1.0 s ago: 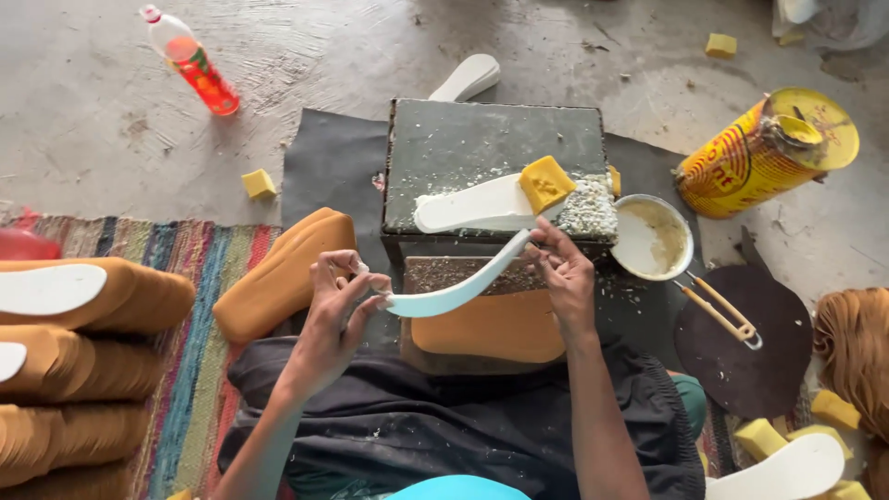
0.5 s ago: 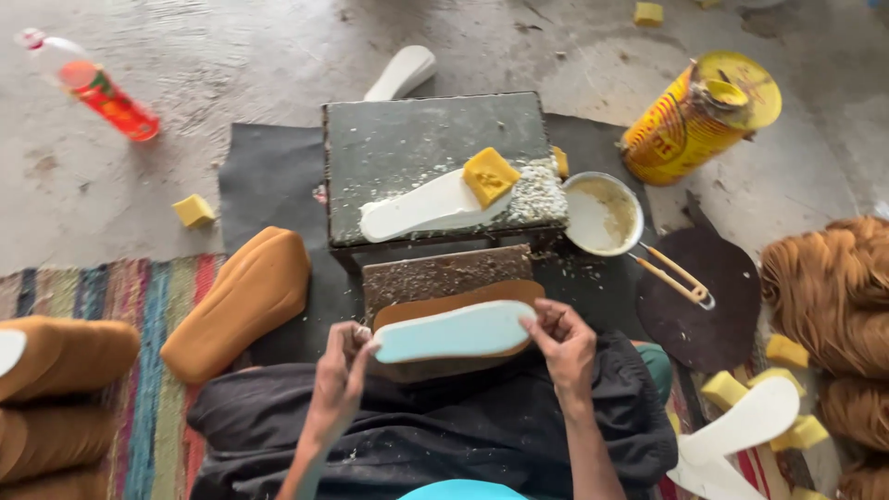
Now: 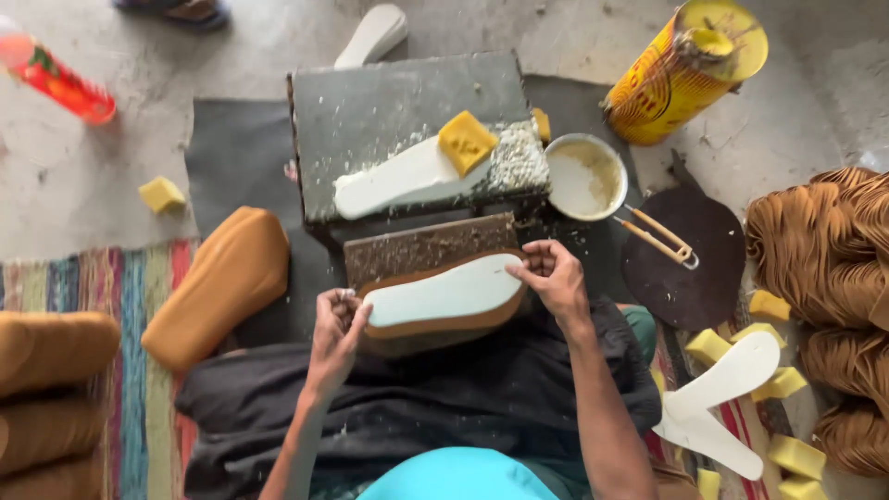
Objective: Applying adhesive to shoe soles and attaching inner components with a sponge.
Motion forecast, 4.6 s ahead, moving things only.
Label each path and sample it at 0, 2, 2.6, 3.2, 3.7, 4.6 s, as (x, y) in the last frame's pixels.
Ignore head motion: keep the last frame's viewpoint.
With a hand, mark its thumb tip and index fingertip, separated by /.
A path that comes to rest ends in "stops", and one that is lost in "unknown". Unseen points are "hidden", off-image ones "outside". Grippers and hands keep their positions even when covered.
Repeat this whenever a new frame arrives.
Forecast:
right hand: (511, 273)/(524, 260) (509, 274)/(506, 270) (509, 287)/(496, 269) (508, 290)/(492, 268) (490, 322)/(464, 277) (487, 330)/(472, 278)

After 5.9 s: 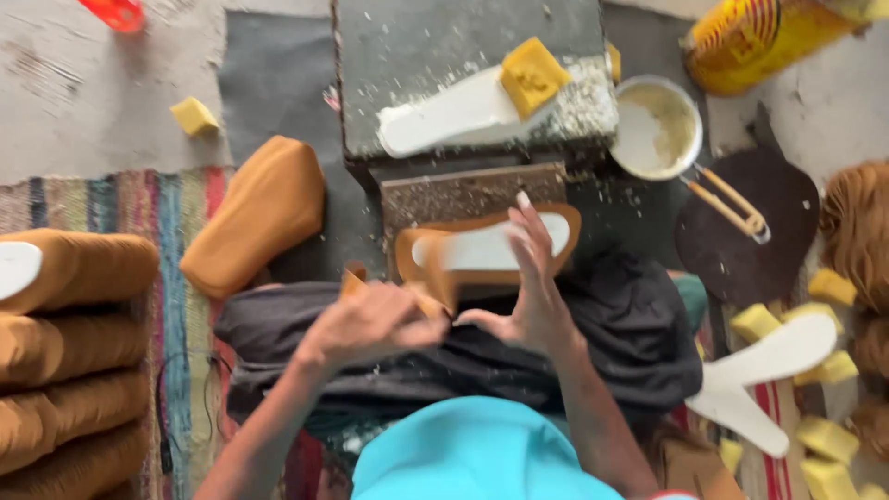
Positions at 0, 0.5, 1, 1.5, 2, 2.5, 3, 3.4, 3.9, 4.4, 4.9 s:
yellow glue-soaked sponge: (533, 76) (533, 76) (533, 76) (533, 76) (533, 76) (664, 134) (547, 91) (562, 64) (490, 99) (529, 136) (598, 77)
white foam insole: (461, 114) (461, 114) (461, 114) (461, 114) (461, 114) (461, 114) (461, 114) (461, 114) (461, 114) (461, 114) (469, 95)
tan sole sheet: (403, 285) (512, 238) (498, 236) (488, 244) (491, 257) stops
left hand: (388, 303)/(416, 296) (413, 267)/(416, 247) (406, 251)/(403, 235) (405, 252)/(399, 238) (393, 193)/(380, 172) (403, 173)/(402, 152) (396, 170)/(411, 148) (405, 177)/(413, 151) (504, 75)/(532, 40) (410, 165)/(423, 137) (364, 114)/(375, 109)
right hand: (472, 303)/(520, 235) (586, 231)/(586, 214) (563, 225)/(567, 213) (550, 224)/(562, 212) (569, 159)/(598, 159) (660, 152)/(664, 129) (527, 125)/(546, 101) (541, 100)/(541, 67) (502, 124)/(513, 94) (503, 175)/(512, 134) (577, 112)/(607, 82)

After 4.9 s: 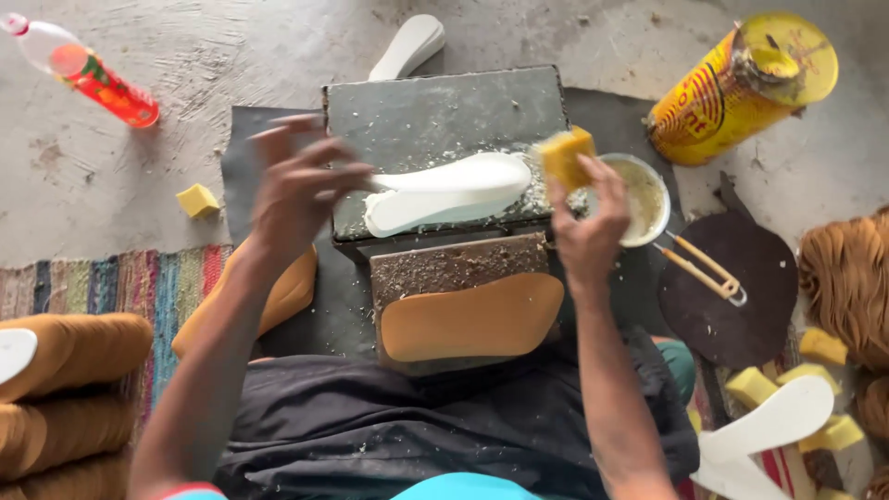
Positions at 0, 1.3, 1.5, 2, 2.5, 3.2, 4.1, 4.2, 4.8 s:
yellow glue-soaked sponge: (567, 158) (518, 170) stops
white foam insole: (451, 176) (483, 319) (482, 313) (482, 313) (488, 313) (479, 327) hidden hidden hidden
tan sole sheet: (250, 294) (250, 294) (250, 294) (250, 294) (250, 294) (300, 297) (503, 307) (504, 306) (497, 304)
left hand: (359, 191)/(370, 186) (405, 326)/(382, 302) (411, 321)/(390, 300) (410, 320)/(392, 302) (408, 325)/(410, 293) (320, 312)/(334, 301) (416, 316)/(411, 299) (414, 316)/(410, 299) (411, 306)/(404, 295)
right hand: (554, 185)/(578, 159) (550, 296)/(570, 280) (547, 295)/(566, 287) (543, 340)/(506, 296) (544, 358)/(513, 310) (508, 364)/(538, 339) (563, 293)/(565, 283) (562, 288)/(567, 280) (554, 289)/(568, 284)

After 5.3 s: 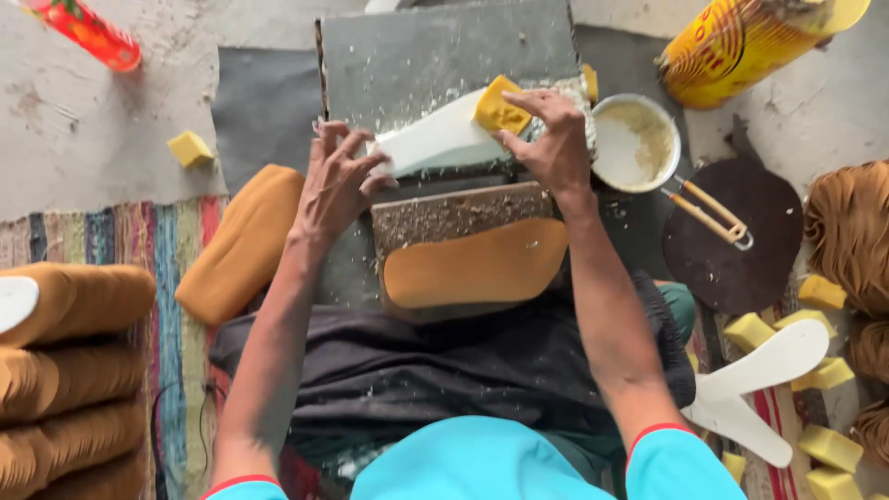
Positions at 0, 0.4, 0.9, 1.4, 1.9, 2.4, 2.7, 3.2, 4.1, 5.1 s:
yellow glue-soaked sponge: (504, 107) (429, 118) (487, 72) (401, 198) (499, 138) (566, 163) (478, 93) (595, 102) (598, 194) (509, 107)
white foam insole: (444, 136) (444, 136) (444, 136) (444, 136) (444, 136) (444, 136) (444, 136) (444, 136) (459, 144) (429, 280)
left hand: (386, 182)/(384, 159) (378, 192)/(387, 172) (376, 187)/(375, 171) (468, 110)/(517, 53) (377, 179)/(386, 163) (372, 201)/(386, 172) (380, 197)/(391, 168) (396, 194)/(380, 164) (380, 210)/(395, 195) (339, 312)/(330, 288)
right hand: (511, 129)/(529, 89) (451, 144)/(443, 123) (478, 106)/(490, 94) (397, 225)/(395, 191) (487, 172)/(484, 134) (567, 175)/(584, 145) (488, 108)/(486, 82) (595, 125)/(610, 98) (598, 212)/(618, 191) (516, 261)/(527, 238)

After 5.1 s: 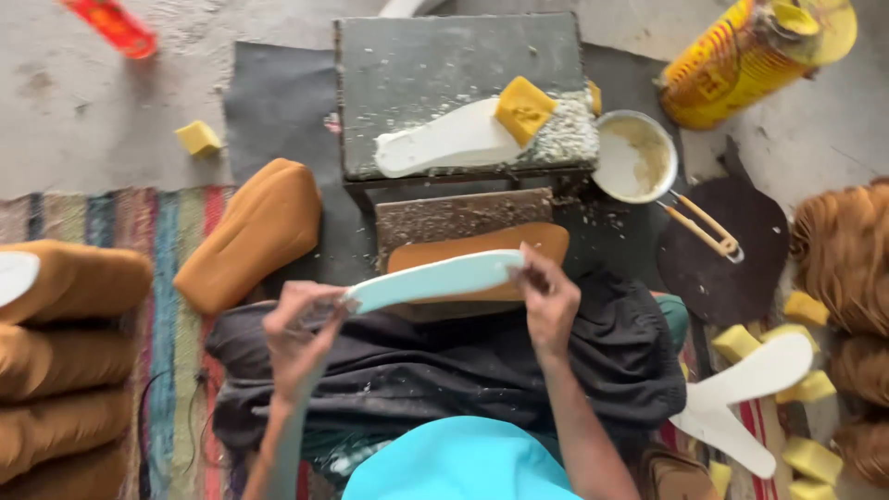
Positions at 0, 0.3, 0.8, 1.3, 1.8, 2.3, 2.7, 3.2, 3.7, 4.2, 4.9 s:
white foam insole: (436, 278) (478, 266) (473, 268) (476, 269) (476, 267) (477, 275) (477, 275) (477, 275) hidden hidden hidden
tan sole sheet: (249, 236) (249, 236) (249, 236) (249, 236) (249, 236) (249, 236) (240, 243) (448, 360) (493, 266) (488, 270) (485, 268)
left hand: (346, 308)/(340, 283) (405, 279)/(375, 251) (407, 280)/(384, 260) (407, 283)/(385, 262) (403, 283)/(412, 242) (257, 223)/(245, 218) (236, 228)/(225, 212) (399, 375)/(428, 327) (406, 282)/(399, 264) (396, 283)/(375, 262) (378, 276)/(353, 257)
right hand: (517, 267)/(528, 245) (549, 256)/(567, 237) (541, 263)/(535, 258) (528, 298)/(489, 255) (527, 297)/(501, 263) (459, 426)/(459, 418) (468, 379)/(465, 375) (501, 354)/(493, 337) (550, 260)/(551, 250) (561, 258)/(593, 252) (616, 258)/(642, 256)

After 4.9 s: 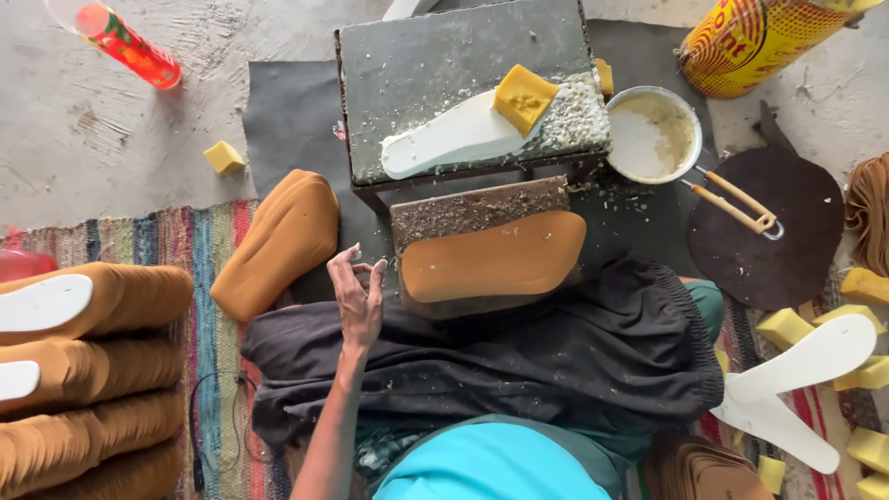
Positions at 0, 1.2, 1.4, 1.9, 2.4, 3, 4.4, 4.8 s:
yellow glue-soaked sponge: (524, 99) (524, 99) (524, 99) (671, 129) (635, 136) (454, 111) (593, 129) (515, 121)
white foam insole: (456, 136) (456, 136) (456, 136) (456, 136) (456, 136) (456, 136) (456, 136) (393, 169)
left hand: (383, 262)/(359, 245) (352, 216)/(336, 199) (395, 186)/(393, 156) (391, 188)/(396, 163) (387, 186)/(396, 166) (387, 183)/(390, 173) (387, 173)/(392, 159) (285, 189)/(286, 177)
right hand: (621, 242)/(650, 240) (632, 209)/(652, 209) (519, 136)/(549, 106) (661, 150)/(682, 130) (621, 141)/(641, 118) (475, 143)/(468, 133) (570, 148)/(585, 113) (498, 158)/(512, 117)

